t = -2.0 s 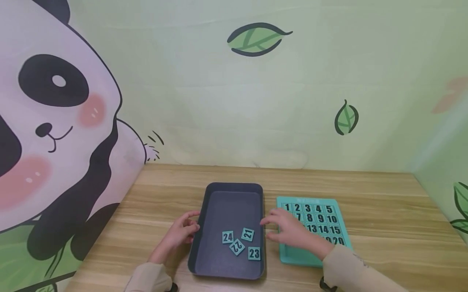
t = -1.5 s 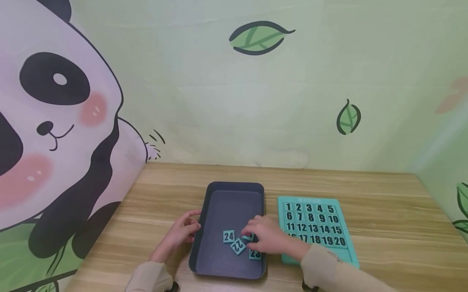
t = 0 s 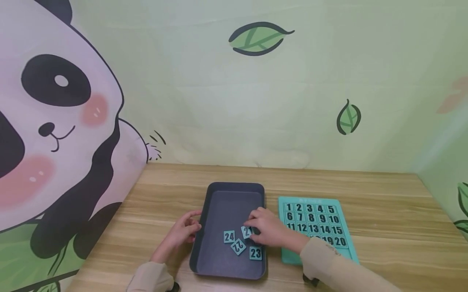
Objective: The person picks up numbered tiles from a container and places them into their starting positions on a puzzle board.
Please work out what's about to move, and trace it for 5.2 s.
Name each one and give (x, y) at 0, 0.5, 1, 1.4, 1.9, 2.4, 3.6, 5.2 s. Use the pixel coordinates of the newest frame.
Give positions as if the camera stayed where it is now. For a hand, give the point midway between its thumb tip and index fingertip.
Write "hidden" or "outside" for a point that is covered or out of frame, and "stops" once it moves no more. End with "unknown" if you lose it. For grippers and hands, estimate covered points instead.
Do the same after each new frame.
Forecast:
teal number 21 tile: (247, 232) (274, 231) (294, 247) stops
teal number 22 tile: (238, 247) (238, 247) (238, 247) (238, 247) (238, 247) (238, 247) (229, 243) (261, 239)
right hand: (243, 225) (268, 225) (285, 240) (285, 241) (282, 239) (256, 235) (225, 234) (257, 232)

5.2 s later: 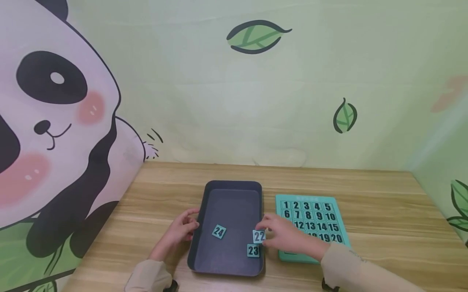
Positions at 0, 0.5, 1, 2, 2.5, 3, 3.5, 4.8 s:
teal number 22 tile: (259, 237) (291, 234) (304, 246) stops
teal number 23 tile: (253, 251) (253, 251) (253, 251) (253, 251) (253, 251) (253, 250) (252, 249) (303, 232)
right hand: (254, 230) (282, 228) (295, 239) (276, 230) (251, 234) (246, 241) (248, 242) (293, 227)

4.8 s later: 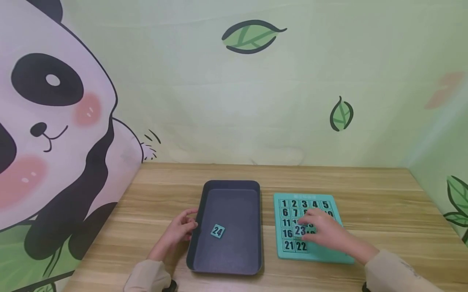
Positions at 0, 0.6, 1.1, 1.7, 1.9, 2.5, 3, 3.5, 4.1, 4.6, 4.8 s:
teal number 23 tile: (301, 230) (314, 247) stops
teal number 24 tile: (217, 231) (217, 231) (217, 231) (217, 231) (217, 231) (217, 231) (218, 231) (222, 234) (254, 233) (297, 232) (309, 236)
right hand: (291, 225) (304, 239) (302, 240) (272, 228) (254, 226) (222, 223) (215, 225) (222, 227) (250, 226) (288, 226) (300, 229)

